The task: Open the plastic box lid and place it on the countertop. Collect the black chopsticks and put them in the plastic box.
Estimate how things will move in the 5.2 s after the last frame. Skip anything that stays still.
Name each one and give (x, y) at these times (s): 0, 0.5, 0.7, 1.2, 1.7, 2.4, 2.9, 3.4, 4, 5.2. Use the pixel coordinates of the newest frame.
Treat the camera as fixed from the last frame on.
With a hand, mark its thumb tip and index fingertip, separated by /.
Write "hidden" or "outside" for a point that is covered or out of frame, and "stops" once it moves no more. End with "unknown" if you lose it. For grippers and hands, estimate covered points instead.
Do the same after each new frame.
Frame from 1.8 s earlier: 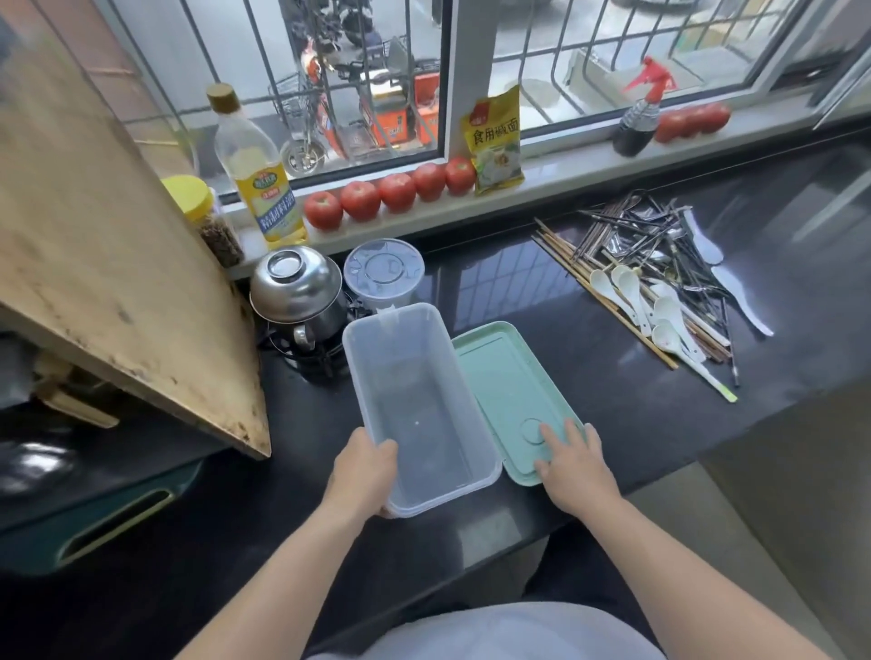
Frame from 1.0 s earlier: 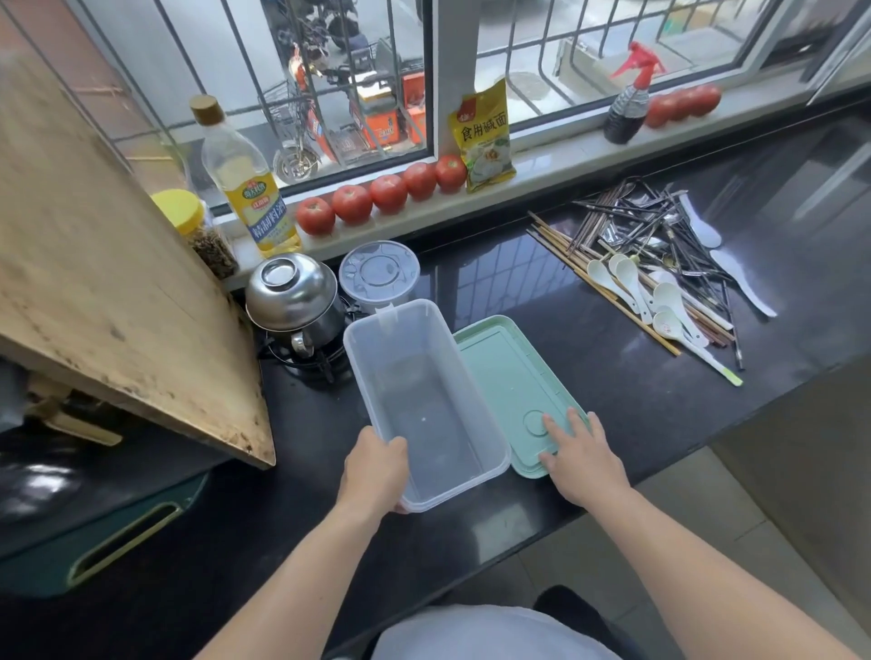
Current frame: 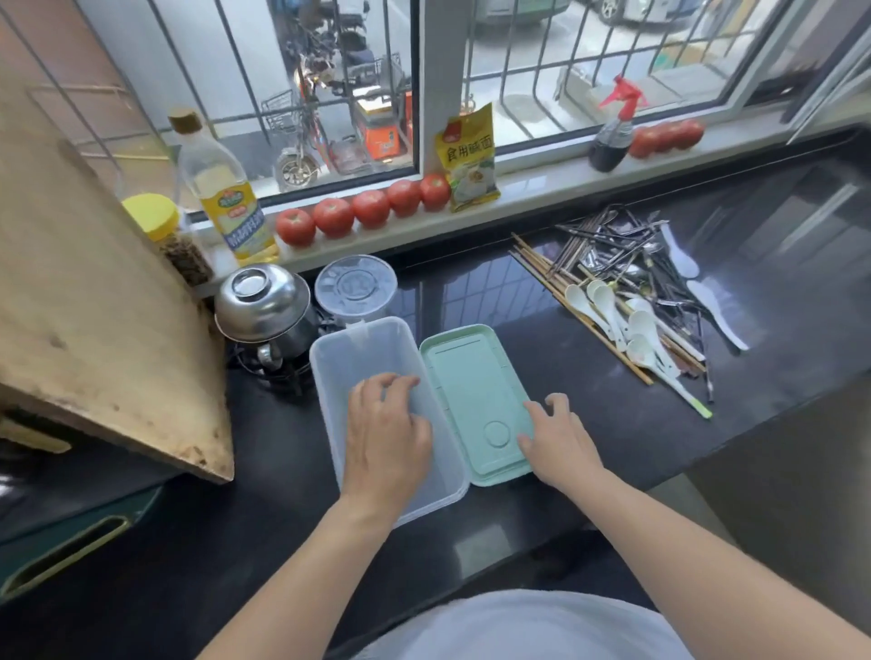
left hand: (406, 420)/(412, 378) (574, 385)/(563, 372) (587, 382)/(564, 365) (563, 376)/(572, 379) (588, 368)/(572, 368) (564, 314)/(560, 316) (583, 316)/(586, 319) (628, 311)/(630, 293) (601, 306)/(604, 300) (585, 309)/(597, 310)
right hand: (524, 431)/(528, 408) (656, 326)/(644, 321) (685, 305)/(672, 305) (674, 290)/(667, 288) (695, 320)/(688, 325) (691, 258)/(682, 261) (664, 271)/(666, 266) (683, 268)/(674, 285) (663, 273)/(665, 282) (671, 271)/(665, 274)

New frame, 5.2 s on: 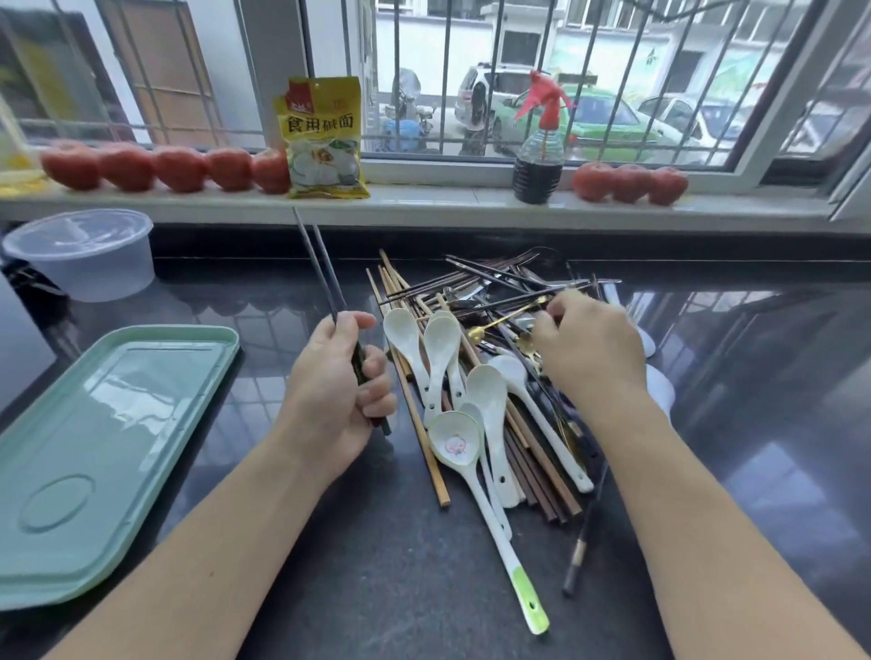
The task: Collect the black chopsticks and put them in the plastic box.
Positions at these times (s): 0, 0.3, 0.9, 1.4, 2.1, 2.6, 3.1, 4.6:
bundle of black chopsticks: (343, 324) (365, 330) (367, 340) (365, 338) (385, 349) (344, 336) (371, 338) (326, 313)
left hand: (348, 317)/(374, 325) (371, 333)/(399, 329) (372, 335)/(398, 331) (374, 336)/(393, 334) (397, 344)/(432, 343) (351, 330)/(366, 332) (381, 334)/(398, 327) (342, 309)/(359, 320)
right hand: (555, 307)/(555, 317) (549, 335)/(543, 346) (394, 384)/(381, 365) (560, 394)/(568, 406) (404, 370)/(397, 358) (618, 327)/(613, 334) (590, 272)/(583, 270) (553, 298)/(534, 302)

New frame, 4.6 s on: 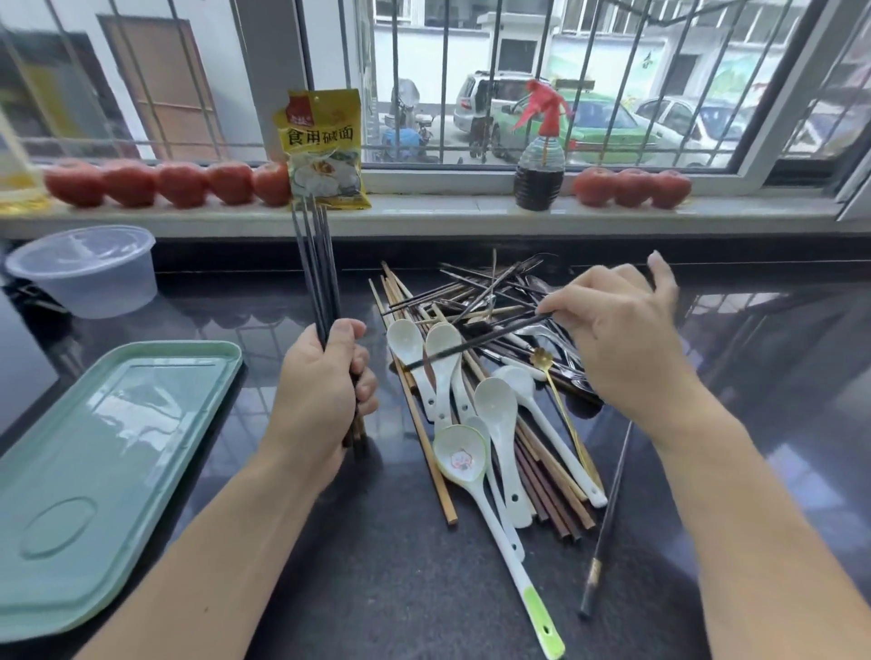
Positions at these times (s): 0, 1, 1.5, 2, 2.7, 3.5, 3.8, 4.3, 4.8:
bundle of black chopsticks: (329, 327) (350, 351) (359, 339) (429, 369) (367, 337) (364, 337) (365, 333) (378, 343) (398, 351)
left hand: (345, 323)/(362, 333) (369, 356)/(379, 338) (375, 337)/(391, 336) (445, 367)/(460, 380) (379, 340)/(393, 343) (376, 339)/(391, 340) (381, 334)/(396, 331) (397, 340)/(410, 344) (418, 350)/(426, 347)
right hand: (559, 307)/(540, 311) (618, 352)/(637, 350) (612, 272)/(593, 254) (486, 292)/(478, 340) (596, 325)/(605, 304) (654, 321)/(625, 303) (662, 256)/(626, 250) (475, 216)/(479, 254) (400, 248)/(423, 283)

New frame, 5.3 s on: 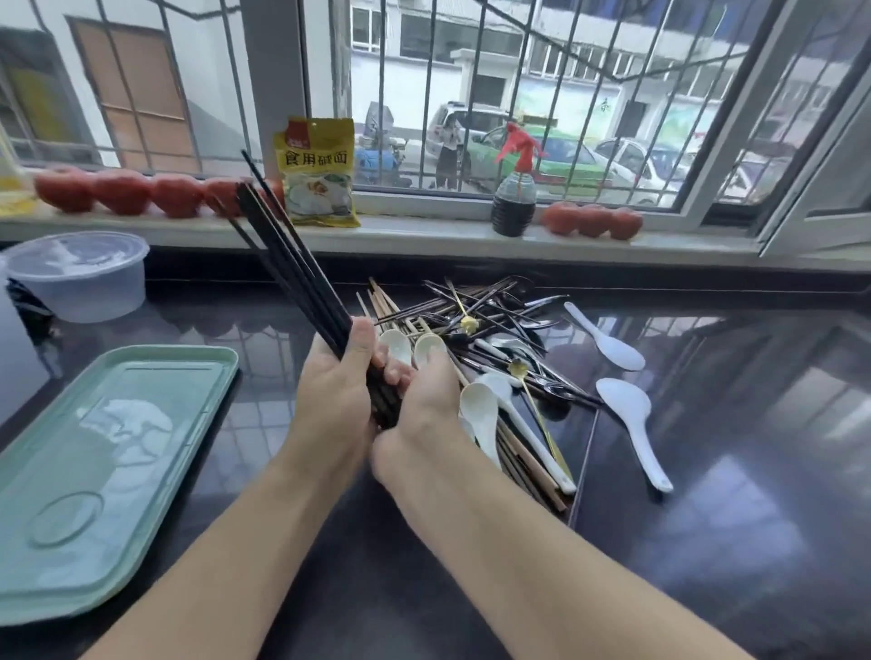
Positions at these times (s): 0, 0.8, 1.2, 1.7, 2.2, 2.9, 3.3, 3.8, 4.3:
bundle of black chopsticks: (327, 306) (339, 329) (345, 341) (340, 332) (369, 346) (361, 340) (318, 341) (330, 322) (339, 333)
black chopstick with gold band: (585, 465) (585, 465) (585, 465) (585, 465) (606, 522) (400, 313) hidden hidden hidden
left hand: (365, 316)/(368, 338) (375, 344)/(369, 356) (380, 343)/(377, 355) (382, 331)/(385, 346) (402, 357)/(392, 373) (399, 349)/(402, 350) (353, 344)/(352, 343) (368, 334)/(380, 336) (375, 353)/(374, 338)
right hand: (417, 338)/(395, 369) (588, 394)/(584, 396) (614, 295)/(611, 304) (572, 393)/(583, 414) (599, 441)/(596, 434) (402, 296)/(395, 273) (541, 341)/(547, 356) (533, 162)/(526, 195) (529, 303)/(528, 307)

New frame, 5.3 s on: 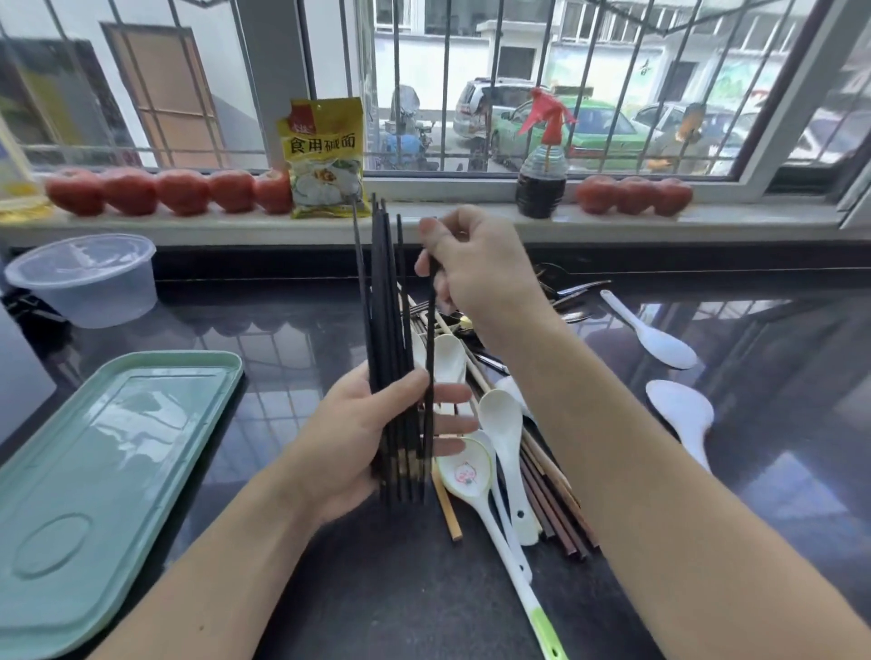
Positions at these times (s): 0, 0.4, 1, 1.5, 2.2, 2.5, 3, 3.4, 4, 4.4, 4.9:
bundle of black chopsticks: (392, 357) (339, 346) (346, 355) (374, 371) (345, 362) (337, 359) (349, 352) (322, 357) (331, 367) (323, 379) (323, 383)
short white ceramic spoon: (508, 453) (508, 453) (508, 453) (508, 453) (508, 453) (508, 453) (508, 453) (508, 453) (508, 453) (508, 453) (575, 412)
left hand: (427, 371)/(438, 372) (376, 350)/(376, 348) (376, 348)/(372, 363) (410, 362)/(410, 361) (376, 357)/(375, 351) (369, 353)/(373, 344) (388, 352)/(401, 334) (359, 349)/(355, 334) (354, 348)/(369, 348) (352, 365)/(350, 359) (352, 368)/(349, 364)
right hand: (426, 227)/(425, 248) (567, 328)/(579, 338) (573, 235)/(562, 233) (419, 311)/(388, 319) (546, 319)/(520, 309) (566, 293)/(545, 286) (393, 333)/(387, 335) (503, 296)/(488, 297) (510, 252)/(496, 241) (410, 409)/(406, 374) (610, 381)/(576, 367)

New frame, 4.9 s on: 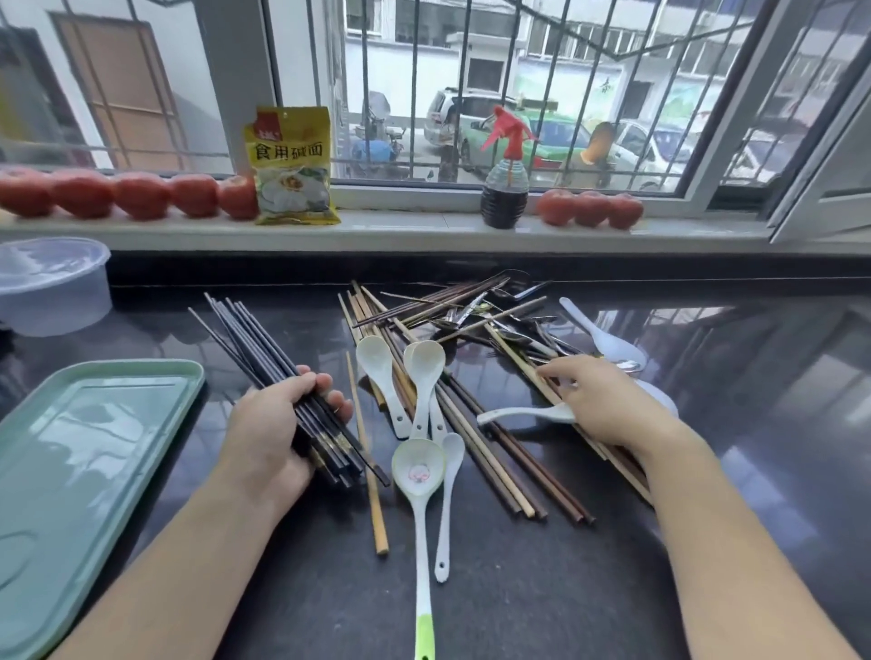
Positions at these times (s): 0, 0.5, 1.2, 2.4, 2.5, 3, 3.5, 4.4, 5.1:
bundle of black chopsticks: (288, 391) (287, 378) (297, 373) (300, 373) (299, 372) (287, 375) (202, 323) hidden outside
short white ceramic spoon: (533, 414) (541, 430) (541, 430) (541, 430) (541, 430) (541, 430) (541, 430) hidden hidden
left hand: (317, 376)/(315, 371) (313, 358)/(307, 350) (323, 361)/(320, 353) (326, 360)/(322, 349) (327, 359)/(323, 349) (313, 355)/(307, 356) (282, 355)/(271, 350) unknown
right hand: (567, 384)/(536, 371) (412, 308)/(427, 294) (468, 328)/(464, 308) (485, 347)/(443, 310) (510, 344)/(477, 315) (508, 299)/(494, 317) (333, 371)/(269, 365) outside outside

